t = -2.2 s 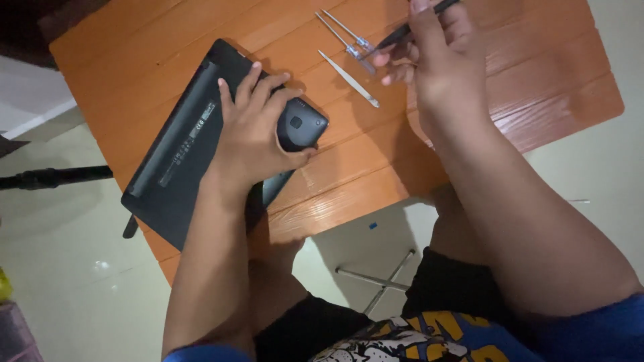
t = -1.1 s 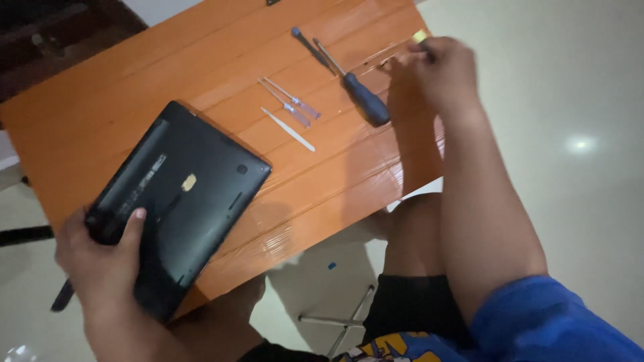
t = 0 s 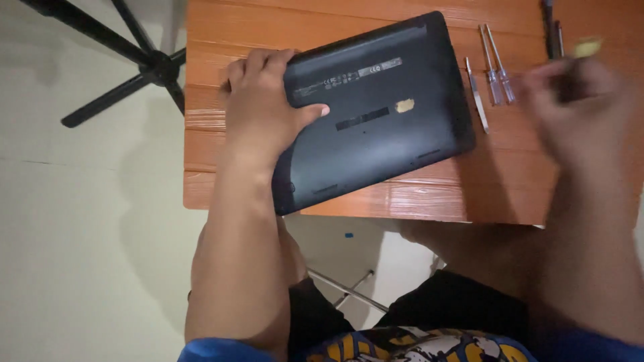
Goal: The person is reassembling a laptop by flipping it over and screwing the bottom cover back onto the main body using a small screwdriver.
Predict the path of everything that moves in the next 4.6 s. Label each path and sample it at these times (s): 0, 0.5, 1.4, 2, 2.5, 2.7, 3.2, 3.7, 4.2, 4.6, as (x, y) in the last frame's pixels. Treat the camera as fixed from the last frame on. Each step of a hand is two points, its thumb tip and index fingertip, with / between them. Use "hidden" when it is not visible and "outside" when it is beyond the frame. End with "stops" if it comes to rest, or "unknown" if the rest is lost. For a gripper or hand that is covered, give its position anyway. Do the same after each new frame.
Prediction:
black laptop: (360, 113) (346, 115) stops
small black screwdriver with yellow cap: (574, 72) (391, 116) (362, 133) (389, 149) (422, 94) (405, 102) (402, 99) (394, 118) stops
left hand: (326, 111)/(297, 56) (332, 118)/(299, 54) (334, 116)/(299, 52) (335, 118)/(299, 53) (332, 120)/(300, 55) (333, 120)/(299, 52) (332, 119)/(298, 51) (384, 96)/(384, 71) (407, 117)/(406, 106) (405, 117)/(406, 107)
right hand: (532, 84)/(538, 80) (372, 129)/(376, 125) (394, 140)/(381, 133) (389, 142)/(365, 131) (416, 97)/(405, 109) (400, 96)/(394, 108) (397, 92)/(392, 105) (381, 121)/(380, 123) (383, 120)/(383, 119) (382, 114)/(404, 125)

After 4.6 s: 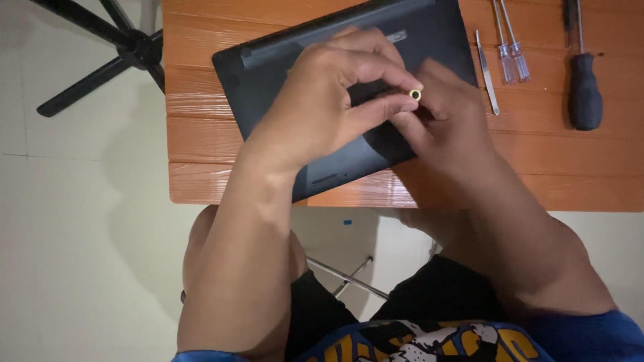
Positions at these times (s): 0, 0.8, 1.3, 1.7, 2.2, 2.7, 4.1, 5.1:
right hand: (388, 98)/(412, 110) (387, 105)/(393, 103) (387, 105)/(394, 95) (390, 104)/(387, 94) (393, 102)/(409, 99) (392, 103)/(391, 96) (390, 100)/(401, 101) (393, 105)/(392, 99)

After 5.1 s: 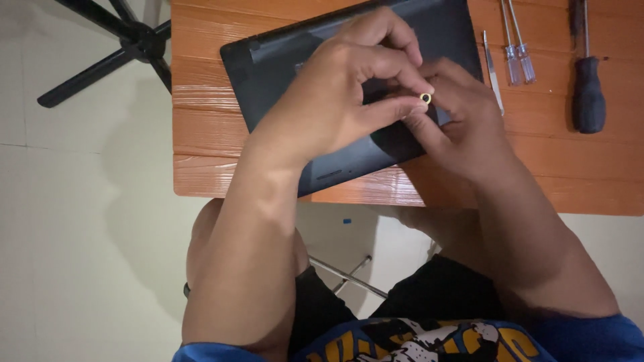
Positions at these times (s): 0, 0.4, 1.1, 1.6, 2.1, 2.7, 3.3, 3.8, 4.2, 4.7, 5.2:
black laptop: (354, 98) (354, 98) (354, 98) (354, 98) (366, 90) (356, 56) (347, 60) (325, 60) (343, 67) (350, 72) (336, 75)
small black screwdriver with yellow cap: (415, 103) (416, 103) (415, 104) (503, 100) (437, 190) (446, 135) (442, 160) (490, 113) (623, 65) (619, 51) outside
left hand: (425, 102)/(429, 98) (424, 102)/(431, 99) (426, 103)/(430, 100) (374, 42)/outside (323, 53)/(291, 25) (302, 64)/(265, 47) (286, 27)/outside (238, 35)/(200, 62) (320, 77)/outside (379, 137)/outside (403, 167)/(399, 34)
right hand: (402, 102)/(400, 97) (399, 100)/(399, 98) (399, 98)/(406, 100) (496, 90)/(475, 124) (446, 165)/(433, 190) (449, 124)/(434, 142) (450, 148)/(422, 165) (505, 119)/(478, 113) (599, 62)/(603, 64) (600, 59)/(601, 62) (621, 58)/(626, 79)

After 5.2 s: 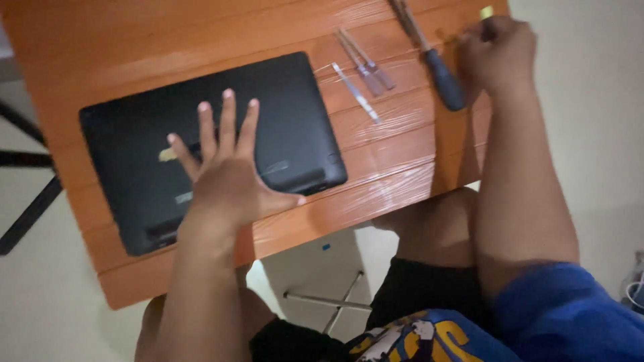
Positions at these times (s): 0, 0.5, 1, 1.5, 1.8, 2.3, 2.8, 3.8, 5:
black laptop: (214, 153) (218, 145) (201, 146) (190, 146) (182, 143) stops
small black screwdriver with yellow cap: (488, 27) (469, 31) (429, 66) (378, 109) (342, 141) (337, 139) (330, 145) (327, 142) (377, 113)
left hand: (305, 207)/(253, 101) (304, 200)/(249, 99) (296, 189)/(223, 96) (285, 179)/(203, 92) (286, 179)/(202, 92) (288, 178)/(200, 92) (288, 180)/(198, 92) (288, 179)/(199, 92) (289, 172)/(295, 126)
right hand: (468, 35)/(482, 50) (464, 41)/(467, 47) unknown

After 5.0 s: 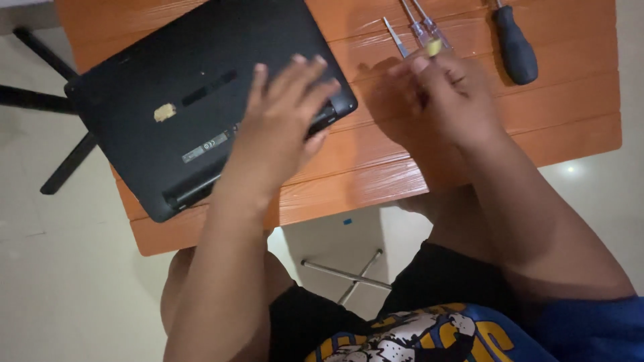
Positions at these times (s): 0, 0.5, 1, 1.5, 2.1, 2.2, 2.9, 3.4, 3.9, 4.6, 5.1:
small black screwdriver with yellow cap: (426, 75) (445, 83) (408, 85) (403, 86) (399, 85) (399, 87) (399, 88) (394, 95) (393, 96) (386, 109) (381, 113)
left hand: (319, 135)/(331, 84) (334, 121)/(352, 106) (329, 123)/(350, 106) (331, 125)/(344, 97) (329, 127)/(343, 97) (331, 126)/(344, 96) (330, 126)/(343, 96) (331, 125)/(343, 96) (332, 126)/(344, 96) (363, 100)/(378, 91) (395, 120)/(400, 108)
right hand: (418, 60)/(400, 83) (453, 71)/(438, 84) (416, 74)/(408, 83) (407, 76)/(400, 83) (403, 76)/(395, 81) (402, 77)/(395, 83) (401, 79)/(394, 83) (392, 92)/(390, 92) (390, 93)/(389, 94) (373, 110)/(378, 106) (384, 109)/(383, 118)

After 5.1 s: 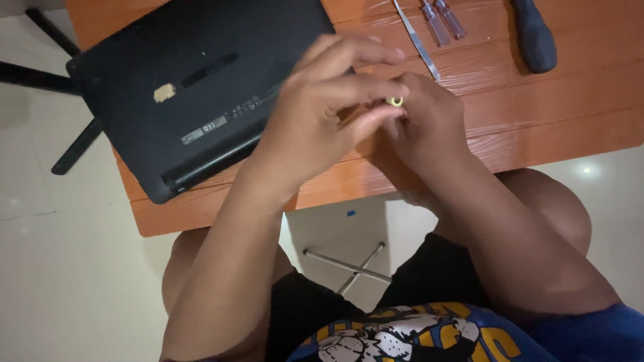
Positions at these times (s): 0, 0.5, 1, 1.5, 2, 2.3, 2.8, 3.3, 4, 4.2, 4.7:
small black screwdriver with yellow cap: (387, 101) (379, 100) (380, 98) (380, 95) (377, 89) (380, 93) (380, 97) (380, 98) (377, 95) (385, 86) (474, 52)
left hand: (401, 107)/(406, 95) (390, 105)/(398, 96) (388, 101)/(402, 94) (390, 105)/(405, 94) (386, 96)/(399, 88) (388, 99)/(403, 90) (390, 102)/(405, 93) (389, 102)/(406, 94) (385, 100)/(402, 90) (388, 107)/(401, 63) (191, 58)/(101, 9)
right hand: (391, 98)/(390, 107) (375, 92)/(386, 106) (374, 92)/(373, 95) (367, 99)/(374, 99) (374, 90)/(376, 94) (368, 91)/(383, 94) (371, 99)/(368, 90) (365, 95)/(372, 90) (366, 88)/(371, 90) (372, 88)/(381, 95) (459, 68)/(482, 88)

